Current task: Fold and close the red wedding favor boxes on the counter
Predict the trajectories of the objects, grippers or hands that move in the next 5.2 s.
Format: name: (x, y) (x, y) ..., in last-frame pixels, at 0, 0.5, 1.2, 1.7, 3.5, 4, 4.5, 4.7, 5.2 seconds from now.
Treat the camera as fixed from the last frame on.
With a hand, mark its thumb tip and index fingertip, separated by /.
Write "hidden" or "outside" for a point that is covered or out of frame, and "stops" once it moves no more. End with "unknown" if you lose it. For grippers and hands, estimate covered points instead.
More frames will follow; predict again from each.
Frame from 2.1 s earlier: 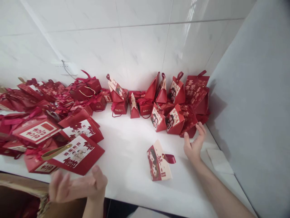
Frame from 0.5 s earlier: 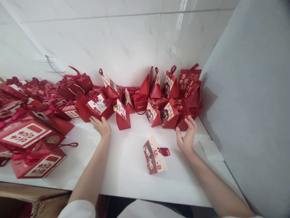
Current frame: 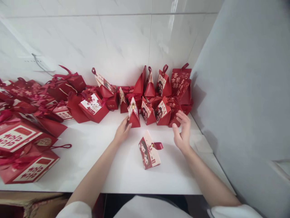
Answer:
red and cream cartoon couple favor box: (149, 151) (147, 146) (146, 137) (150, 138) stops
red favor box with white panel and gold handle: (134, 113) (136, 108) stops
red bride and groom box with gold handle: hidden hidden hidden (65, 131) hidden (122, 134) (122, 123) (122, 125) (124, 125)
left hand: (131, 123)/(128, 115) (135, 117)/(132, 110) (116, 128)/(117, 124) (149, 134)/(149, 126) unknown
right hand: (174, 125)/(177, 115) (155, 155)/(156, 136) (158, 142)/(156, 148) (160, 122)/(158, 118) (132, 168)/(127, 164) (117, 144)/(131, 127) (122, 132)/(129, 119) (123, 132)/(128, 119) (127, 155)/(128, 138)

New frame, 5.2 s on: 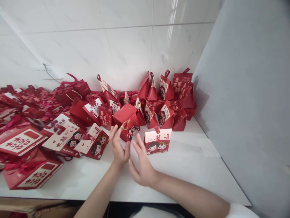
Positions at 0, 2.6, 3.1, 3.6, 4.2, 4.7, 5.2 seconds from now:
red and cream cartoon couple favor box: (158, 142) (148, 133) (149, 124) (144, 100) (146, 110) (143, 110) (142, 107)
left hand: (128, 141)/(120, 130) (142, 133)/(141, 131) (139, 124)/(140, 123) (128, 101)/(134, 101) (133, 102)/(142, 105) (136, 105)/(143, 108) unknown

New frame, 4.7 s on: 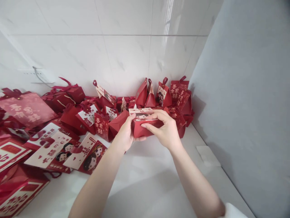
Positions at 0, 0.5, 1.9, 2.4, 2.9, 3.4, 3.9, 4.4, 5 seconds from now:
red and cream cartoon couple favor box: (145, 122) (145, 120) (140, 117) (156, 99) (149, 110) (146, 112) (141, 106) (148, 103) (140, 106)
right hand: (143, 125)/(146, 120) (145, 121)/(144, 116) (161, 111)/(161, 98) (152, 114)/(162, 99) (151, 116)/(147, 106) (154, 115)/(149, 105) (148, 118)/(153, 127) (157, 110)/(158, 99) (153, 111)/(148, 106)

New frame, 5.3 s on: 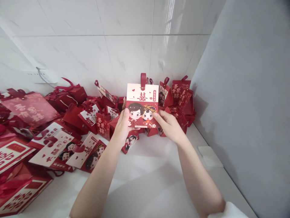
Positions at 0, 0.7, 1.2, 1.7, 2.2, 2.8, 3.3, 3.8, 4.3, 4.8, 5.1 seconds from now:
red and cream cartoon couple favor box: (142, 106) (143, 108) (147, 119) (143, 143) (145, 146) (143, 153) (143, 134) (154, 119) (142, 118) (132, 109) (141, 115)
left hand: (128, 108)/(134, 109) (128, 108)/(135, 109) (134, 115)/(137, 114) (144, 128)/(140, 131) (143, 124)/(141, 133) (146, 128)/(133, 138) (131, 110)/(135, 114) (139, 120)/(151, 124) (128, 109)/(150, 110) (134, 117)/(137, 106) (140, 120)/(135, 104)
right hand: (153, 113)/(154, 119) (158, 110)/(157, 103) (159, 121)/(153, 112) (157, 121)/(149, 121) (154, 123)/(153, 120) (152, 124)/(154, 120) (153, 112)/(150, 120) (163, 107)/(157, 110) (164, 109)/(161, 102) (154, 118)/(152, 108) (150, 121)/(144, 108)

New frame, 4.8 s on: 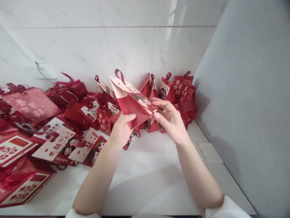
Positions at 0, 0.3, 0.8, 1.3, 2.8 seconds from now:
red and cream cartoon couple favor box: (134, 104) (142, 111) (146, 107) (137, 151) hidden
left hand: (135, 112)/(138, 101) (141, 115)/(136, 99) (131, 104)/(139, 103) (139, 136)/(141, 131) unknown
right hand: (156, 113)/(153, 103) (152, 116)/(146, 104) (159, 109)/(151, 107) (151, 136)/(151, 139) outside

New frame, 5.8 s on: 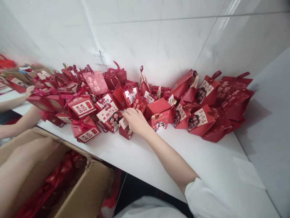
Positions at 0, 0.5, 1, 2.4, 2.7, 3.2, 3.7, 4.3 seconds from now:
red and cream cartoon couple favor box: (126, 127) (153, 152) (183, 139) (191, 118) (191, 120) (191, 118) (190, 118) (188, 120)
right hand: (128, 119)/(123, 116) (150, 134)/(148, 137) (185, 135)/(177, 124) (191, 101)/(189, 98) (189, 103)/(190, 101) (195, 102)/(194, 100) (187, 106)/(193, 108) (191, 101)/(188, 107)

